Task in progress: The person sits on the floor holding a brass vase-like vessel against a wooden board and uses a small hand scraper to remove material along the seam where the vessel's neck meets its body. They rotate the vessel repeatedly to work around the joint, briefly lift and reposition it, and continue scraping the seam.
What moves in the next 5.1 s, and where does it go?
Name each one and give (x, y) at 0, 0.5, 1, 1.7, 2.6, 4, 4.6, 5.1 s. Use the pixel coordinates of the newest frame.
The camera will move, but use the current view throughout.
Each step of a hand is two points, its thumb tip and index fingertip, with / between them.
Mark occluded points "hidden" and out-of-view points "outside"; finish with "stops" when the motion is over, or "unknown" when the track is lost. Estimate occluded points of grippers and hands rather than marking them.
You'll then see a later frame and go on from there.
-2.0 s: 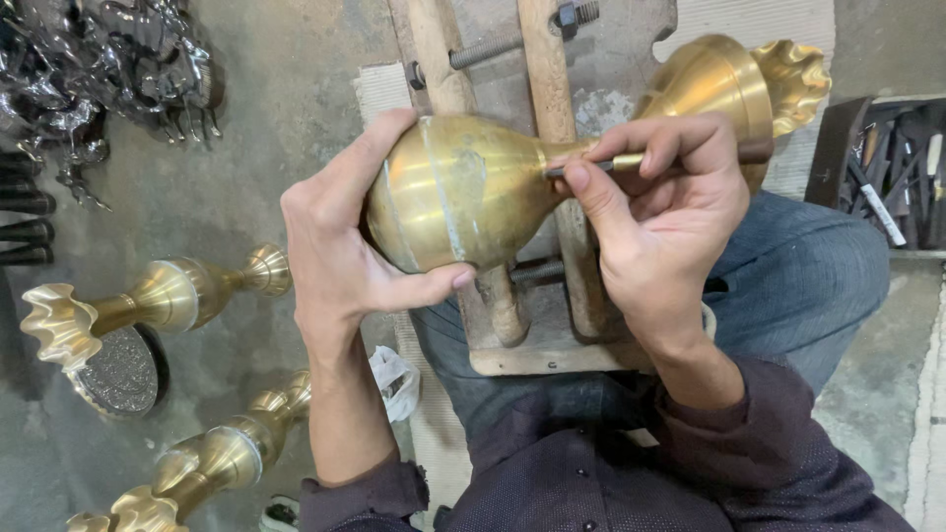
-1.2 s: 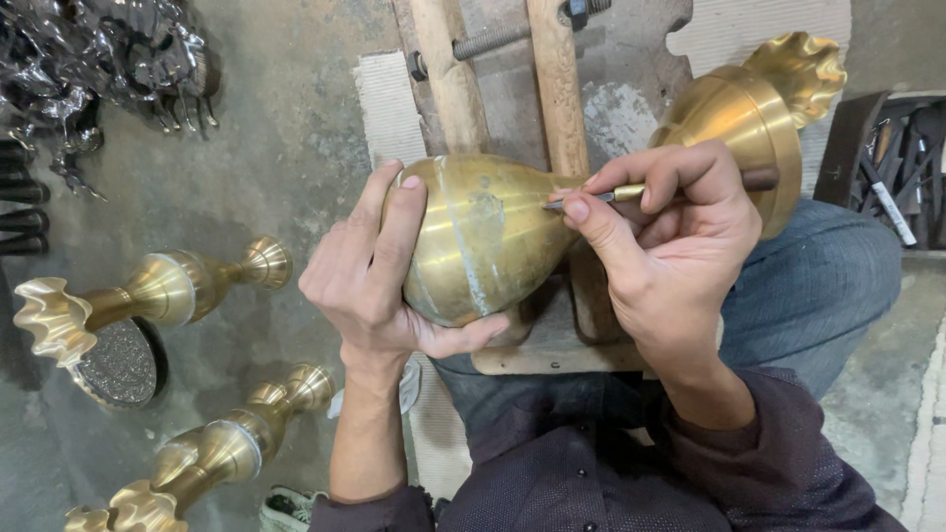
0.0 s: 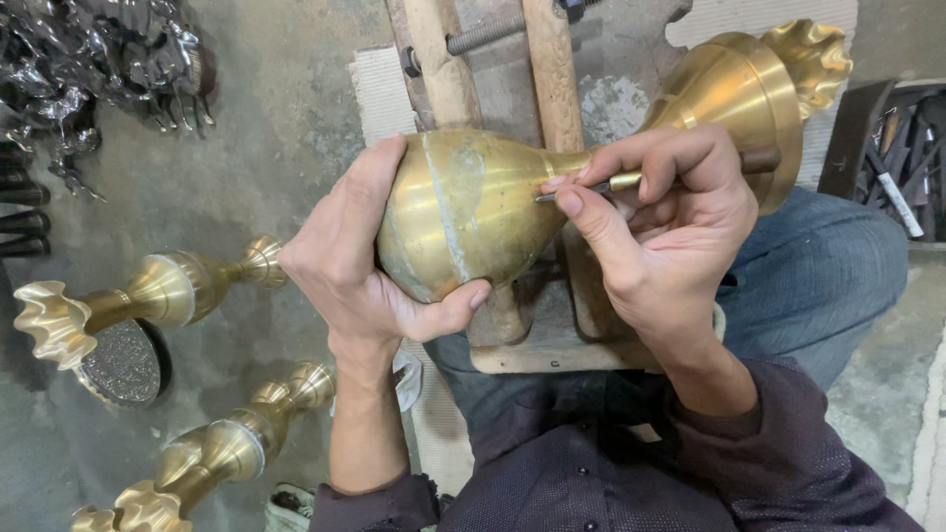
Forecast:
brass vase body with soldered seam: (544, 188) (541, 179) (537, 171) (532, 156) (537, 159) (545, 194) (541, 180) (535, 170)
small wooden-handled scraper: (655, 177) (653, 168) (653, 160) (653, 145) (669, 141) (657, 183) (654, 176) (651, 167)
left hand: (496, 272)/(397, 150) (486, 258)/(392, 134) (477, 246)/(393, 120) (467, 209)/(389, 102) (487, 262)/(408, 120) (496, 278)/(401, 148) (482, 255)/(395, 133) (469, 236)/(390, 123)
right hand: (575, 190)/(643, 185) (565, 174)/(638, 176) (567, 169)/(646, 166) (564, 158)/(640, 154) (585, 149)/(655, 142) (577, 192)/(643, 195) (572, 183)/(639, 182) (560, 169)/(631, 171)

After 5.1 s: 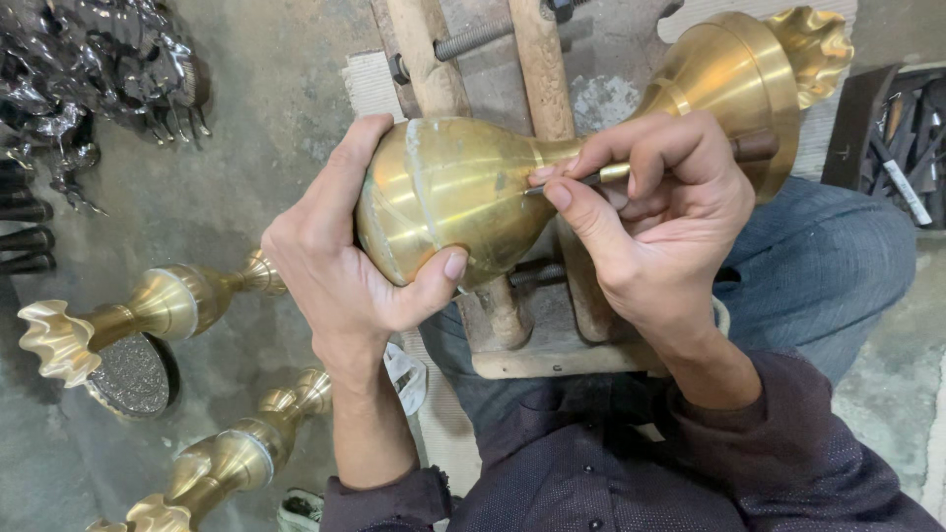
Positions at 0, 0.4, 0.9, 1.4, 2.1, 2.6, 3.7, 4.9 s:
brass vase body with soldered seam: (529, 174) (526, 168) (521, 158) (528, 159) (540, 194) (536, 189) (527, 168) (524, 150)
small wooden-handled scraper: (647, 167) (645, 158) (643, 151) (645, 148) (644, 171) (647, 170) (647, 160) (643, 138)
left hand: (464, 244)/(381, 132) (457, 230)/(380, 118) (453, 201)/(384, 96) (482, 264)/(395, 124) (496, 283)/(395, 157) (490, 273)/(392, 149) (467, 236)/(385, 122) (452, 196)/(388, 88)
right hand: (555, 172)/(627, 172) (558, 170)/(631, 161) (551, 157)/(623, 151) (564, 164)/(631, 155) (567, 186)/(630, 187) (562, 178)/(631, 183) (562, 168)/(634, 163) (555, 153)/(626, 148)

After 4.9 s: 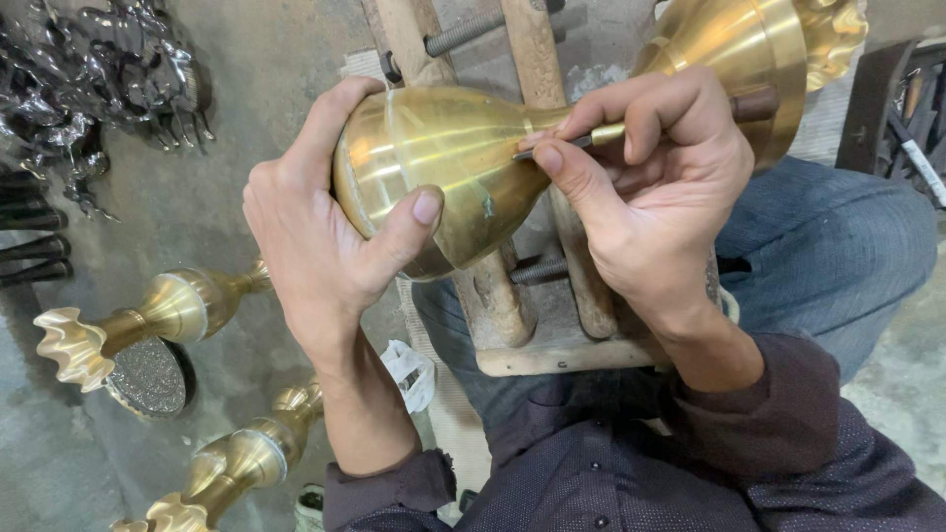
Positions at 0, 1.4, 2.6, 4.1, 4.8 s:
brass vase body with soldered seam: (520, 145) (519, 129) (530, 122) (583, 246) (579, 255)
small wooden-handled scraper: (643, 129) (642, 120) (702, 134) (923, 246) (905, 269)
left hand: (447, 195)/(381, 86) (425, 150)/(379, 69) (432, 122)/(393, 58) (422, 275)/(424, 228) (425, 307)/(411, 243)
right hand: (553, 147)/(625, 139) (546, 141)/(621, 136) (623, 149)/(684, 152) (810, 220)/(808, 206) (817, 221)/(815, 216)

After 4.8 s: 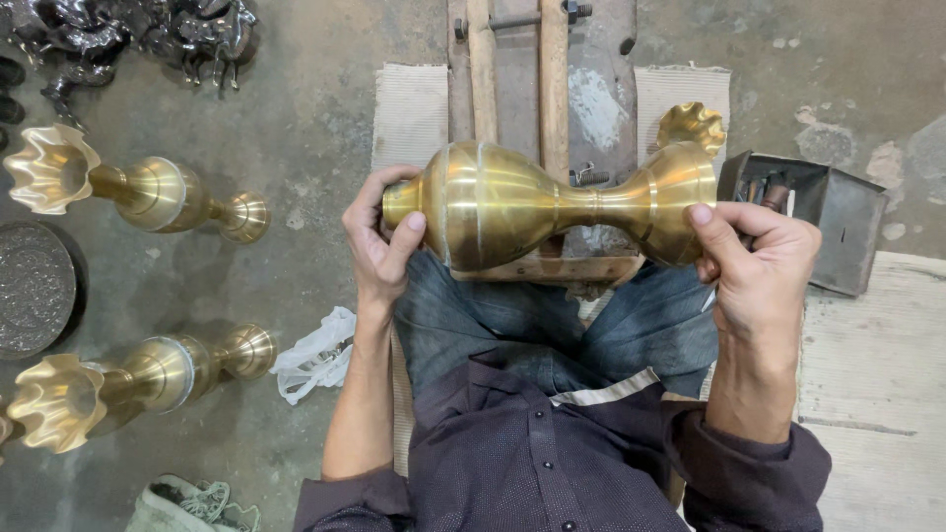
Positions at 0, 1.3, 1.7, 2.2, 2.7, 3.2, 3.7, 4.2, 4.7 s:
brass vase body with soldered seam: (544, 205) (548, 184) (535, 166) (536, 172) (541, 174) (546, 175) (550, 170) (549, 179) (548, 193)
small wooden-handled scraper: (743, 248) (720, 179) (717, 180) (715, 206) (716, 217) (716, 217) (724, 208) (728, 212) (727, 177)
left hand: (419, 214)/(415, 174) (517, 225)/(486, 126) (489, 196)/(459, 104) (491, 199)/(464, 105) (502, 200)/(473, 102) (504, 201)/(477, 106) (479, 194)/(407, 53) (357, 171)/(398, 79) (424, 161)/(426, 144)
right hand: (697, 210)/(695, 214) (675, 162)/(668, 199) (647, 194)/(660, 203) (639, 234)/(664, 235) (653, 237)/(678, 245) (646, 239)/(671, 251) (660, 211)/(677, 240) (669, 210)/(678, 231) (678, 188)/(686, 213)

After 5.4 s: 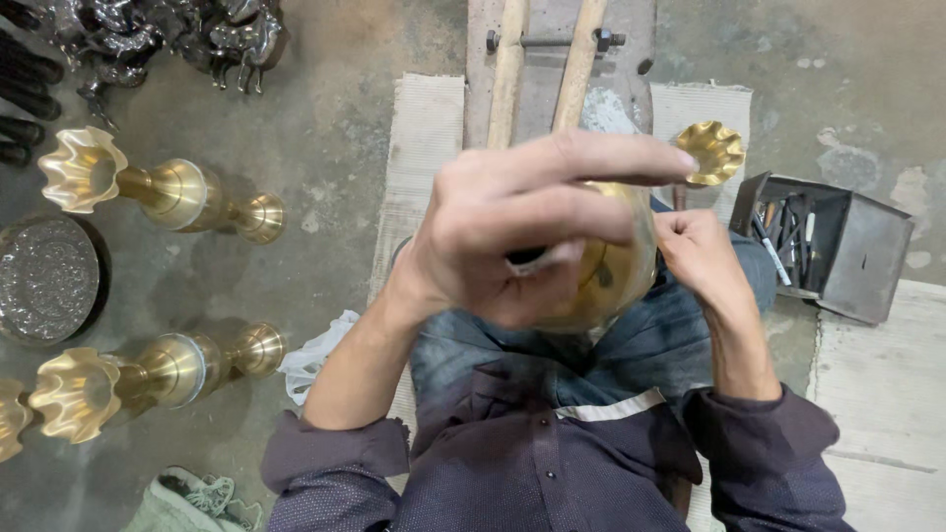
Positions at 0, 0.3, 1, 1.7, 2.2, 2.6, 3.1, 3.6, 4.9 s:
brass vase body with soldered seam: (599, 266) (626, 235) (696, 224) (588, 249) (535, 261) (504, 230) (456, 205) (443, 213) (466, 246)
small wooden-handled scraper: (678, 214) (723, 221) (744, 231) (769, 242) (739, 213) (689, 211) (639, 199) (614, 225) (690, 213)
left hand: (590, 236)/(638, 222) (644, 161)/(736, 84) (579, 307)/(551, 149) (520, 320)/(530, 271) (461, 303)/(482, 269) (430, 247)/(433, 230) (409, 219)/(416, 188) (418, 221)/(413, 198) (439, 264)/(442, 220)
right hand: (637, 210)/(630, 232) (627, 269)/(657, 237) (589, 272)/(616, 237) (714, 301)/(739, 198) (669, 246)/(696, 252) (648, 229)/(647, 242) (599, 207)/(591, 217) (557, 255)/(584, 196) (631, 222)/(682, 165)

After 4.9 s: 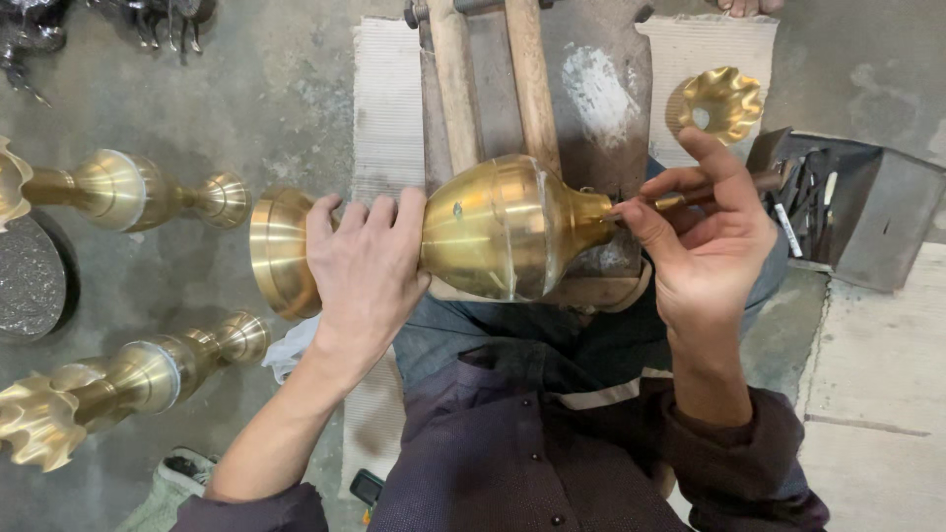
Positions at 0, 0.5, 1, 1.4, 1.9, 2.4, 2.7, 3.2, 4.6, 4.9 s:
left hand: (412, 256)/(410, 210) (410, 239)/(433, 166) (434, 254)/(468, 184) (459, 272)/(473, 182) (470, 267)/(469, 175) (459, 285)/(467, 168) (461, 298)/(467, 169) (465, 305)/(464, 161) (508, 316)/(485, 178) (510, 318)/(478, 164)
right hand: (624, 207)/(685, 138) (614, 212)/(663, 170) (617, 215)/(651, 197) (619, 211)/(652, 216) (625, 211)/(656, 226) stops

